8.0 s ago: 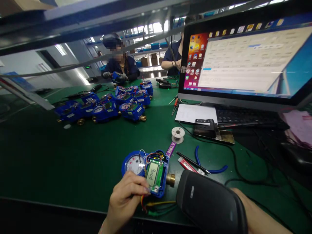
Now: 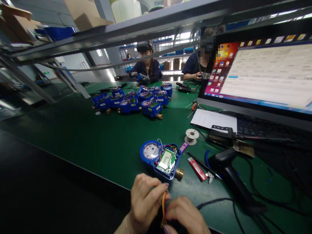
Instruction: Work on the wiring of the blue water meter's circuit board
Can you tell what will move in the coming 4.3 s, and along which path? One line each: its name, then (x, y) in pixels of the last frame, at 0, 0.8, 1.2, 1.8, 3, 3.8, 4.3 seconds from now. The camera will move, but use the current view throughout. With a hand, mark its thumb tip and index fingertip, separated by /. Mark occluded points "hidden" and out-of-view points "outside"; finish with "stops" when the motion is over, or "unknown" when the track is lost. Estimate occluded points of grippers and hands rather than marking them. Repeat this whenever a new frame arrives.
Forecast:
blue water meter with open circuit board: (161, 160) (161, 160) (163, 161) (164, 161) (160, 166) (162, 164) (168, 162)
red lighter: (197, 169) (197, 169) (197, 169) (197, 169) (190, 155) (175, 135) (177, 142)
test cable with colored leads: (164, 215) (158, 185) (155, 189) stops
left hand: (165, 192)/(167, 186) (137, 166)/(134, 161) (160, 149)/(157, 148) (155, 146)/(159, 148) (157, 147)/(157, 143) (155, 148)/(156, 150) (165, 144)/(165, 146)

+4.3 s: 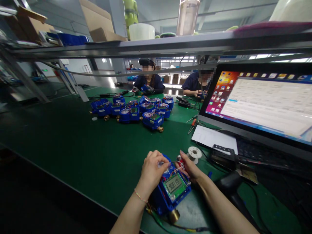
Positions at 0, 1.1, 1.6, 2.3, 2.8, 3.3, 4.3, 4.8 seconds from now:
red lighter: (182, 162) (180, 167) (179, 168) stops
right hand: (180, 151)/(183, 171) (177, 161)/(183, 173) (174, 159)/(183, 172) (172, 159)/(179, 168) (173, 160)/(178, 170) (174, 161)/(177, 169) (175, 160)/(177, 171) (175, 158)/(177, 171)

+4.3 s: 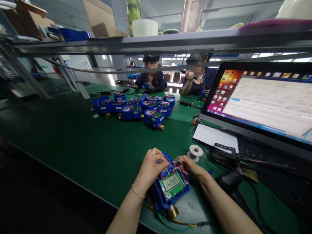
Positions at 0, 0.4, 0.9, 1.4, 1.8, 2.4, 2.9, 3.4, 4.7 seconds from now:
blue water meter with open circuit board: (169, 180) (169, 180) (169, 180) (169, 180) (168, 180) (168, 180) (168, 181) (167, 181) (159, 168)
red lighter: (180, 165) (180, 165) (179, 164) (179, 164) (178, 164) (179, 165) (179, 165) (185, 160) (181, 157)
left hand: (168, 163)/(168, 165) (168, 163)/(167, 165) (168, 163)/(168, 165) (168, 163)/(168, 165) (168, 163)/(168, 165) (168, 163)/(167, 165) (168, 164)/(166, 165) (166, 163)/(167, 162) (157, 158)/(146, 144)
right hand: (176, 157)/(179, 168) (177, 155)/(178, 168) (176, 155)/(179, 169) (174, 157)/(176, 165) (173, 157)/(178, 165) (175, 153)/(180, 168) (174, 158)/(178, 167) (182, 151)/(179, 164) (169, 160)/(169, 163)

